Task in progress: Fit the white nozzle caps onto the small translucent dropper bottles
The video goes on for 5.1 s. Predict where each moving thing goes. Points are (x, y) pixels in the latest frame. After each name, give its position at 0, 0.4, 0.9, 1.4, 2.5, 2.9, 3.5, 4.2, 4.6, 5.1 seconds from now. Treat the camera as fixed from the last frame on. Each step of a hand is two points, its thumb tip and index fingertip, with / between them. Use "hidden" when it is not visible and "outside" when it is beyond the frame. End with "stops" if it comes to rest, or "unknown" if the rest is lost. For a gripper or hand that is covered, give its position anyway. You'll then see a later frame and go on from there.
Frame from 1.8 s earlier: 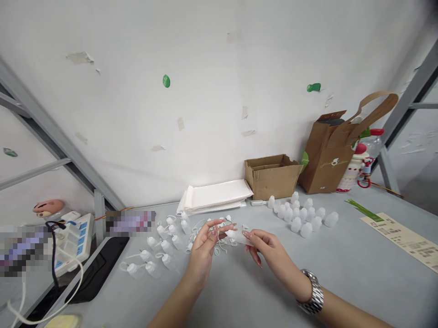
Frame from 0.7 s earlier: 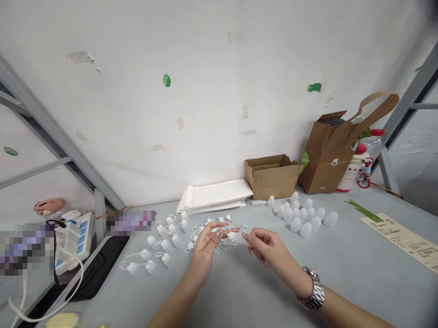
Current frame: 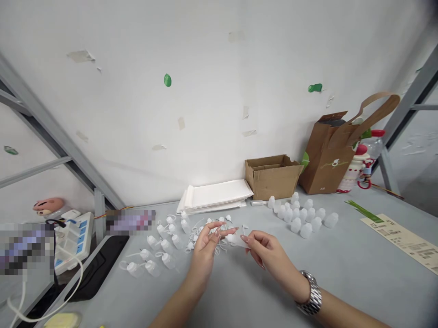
translucent dropper bottle with white cap: (237, 240) (236, 241) (234, 240) (231, 241) (195, 217) stops
translucent dropper bottle: hidden hidden hidden hidden hidden hidden hidden (248, 225) (237, 234) (234, 236)
left hand: (220, 228)/(224, 226) (222, 229)/(225, 226) (221, 228)/(224, 222) (221, 228)/(226, 222) (249, 272)/(241, 282) (251, 275)/(242, 284) (245, 266)/(241, 272) (219, 242)/(226, 241) (220, 231)/(223, 234) (225, 228)/(224, 234)
right hand: (241, 233)/(249, 254) (240, 236)/(247, 255) (240, 234)/(246, 256) (235, 241)/(238, 256) (195, 212)/(202, 218) (192, 215)/(195, 216) (254, 202)/(252, 205) (247, 224)/(248, 222) (245, 227)/(245, 230) (239, 236)/(245, 236)

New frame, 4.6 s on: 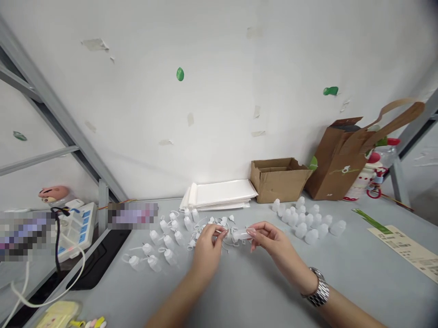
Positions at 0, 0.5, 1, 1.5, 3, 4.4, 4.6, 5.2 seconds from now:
translucent dropper bottle: (242, 235) (239, 237) (240, 233) (241, 238) (240, 241) (241, 245) stops
white nozzle cap: (223, 232) (226, 233) (227, 229) (227, 232) (232, 234) (233, 236) stops
left hand: (224, 231)/(226, 234) (229, 228)/(228, 234) (226, 225)/(226, 230) (227, 226)/(227, 232) (232, 237)/(241, 229) (232, 241)/(242, 233) (232, 240)/(242, 233) (233, 238)/(240, 238)
right hand: (251, 229)/(250, 231) (244, 238)/(250, 238) (247, 235)/(251, 235) (244, 236)/(250, 239) (239, 247)/(240, 246) (238, 250)/(243, 253) stops

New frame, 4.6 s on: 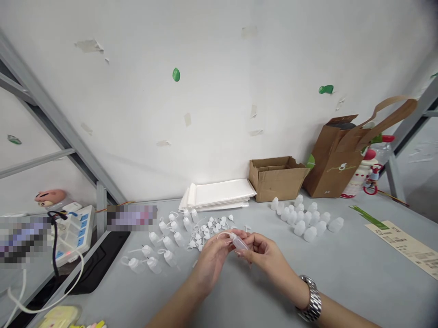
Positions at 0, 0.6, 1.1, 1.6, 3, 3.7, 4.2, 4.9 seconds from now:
left hand: (231, 239)/(241, 233) (233, 238)/(240, 237) (232, 237)/(241, 237) (232, 236)/(241, 233) (231, 235)/(237, 233) (233, 232)/(236, 235) (231, 230)/(236, 237) (233, 232)/(234, 238)

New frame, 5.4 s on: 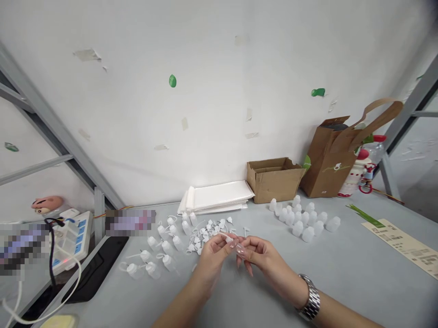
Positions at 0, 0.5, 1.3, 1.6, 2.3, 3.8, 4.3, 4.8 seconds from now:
translucent dropper bottle: (238, 247) (238, 241) (240, 247) (239, 247) (242, 251) (243, 235) (243, 237) (240, 247)
left hand: (236, 239)/(238, 241) (242, 247)/(238, 227) (235, 238)/(235, 238) (236, 241)/(235, 229) (234, 242)/(237, 241) (214, 236)/(216, 241) (217, 237)/(220, 241) (218, 238)/(222, 242)
right hand: (239, 247)/(239, 254) (242, 242)/(240, 251) (240, 244)/(236, 252) (237, 248)/(232, 257) (235, 253)/(233, 252) (241, 238)/(241, 243) (240, 240)/(239, 246) (234, 249)/(234, 253)

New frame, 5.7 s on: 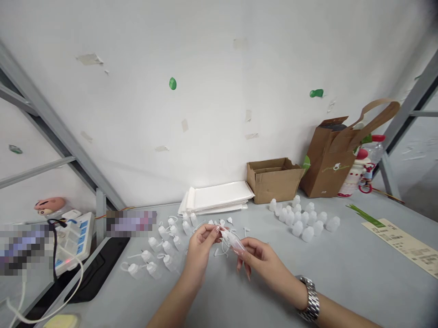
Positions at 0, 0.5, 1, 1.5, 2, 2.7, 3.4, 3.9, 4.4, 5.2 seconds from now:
translucent dropper bottle: (237, 244) (235, 248) (238, 250) (240, 252) (239, 247) (240, 253) (242, 256) (240, 248) stops
white nozzle cap: (224, 233) (225, 236) (229, 241) stops
left hand: (220, 226)/(222, 231) (222, 228)/(223, 232) (229, 234)/(228, 235) (229, 235)/(228, 236) (228, 235)/(228, 236) (230, 237)/(228, 238) (230, 236)/(230, 239) (228, 235)/(224, 238) (227, 235)/(228, 235) (227, 233)/(228, 234)
right hand: (235, 248)/(233, 254) (234, 252)/(232, 257) (234, 254)/(233, 257) (237, 259)/(236, 252) (239, 239)/(237, 258) (240, 246)/(237, 262) (241, 248)/(237, 265) (235, 252)/(237, 254) (240, 242)/(235, 263) (241, 236)/(237, 258)

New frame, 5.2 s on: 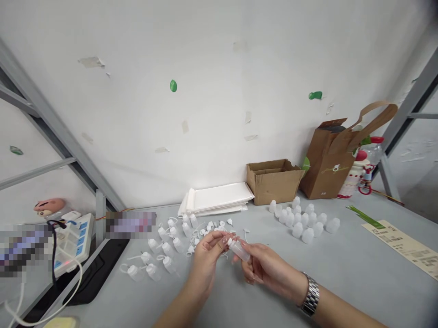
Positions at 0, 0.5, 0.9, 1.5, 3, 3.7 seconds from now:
translucent dropper bottle: (240, 251) (238, 245) (236, 245) (236, 246) (239, 250) (243, 233)
white nozzle cap: (230, 242) (228, 240) (227, 238) (227, 239) (232, 239) (239, 222)
left hand: (227, 234)/(228, 235) (226, 234)/(225, 234) (226, 234)/(225, 234) (225, 234)/(225, 235) (232, 235)/(234, 233) (234, 239)/(233, 235)
right hand: (241, 238)/(237, 260) (242, 235)/(240, 260) (239, 239)/(239, 257) (239, 240)/(238, 260) (241, 239)/(236, 262) (248, 230)/(248, 248)

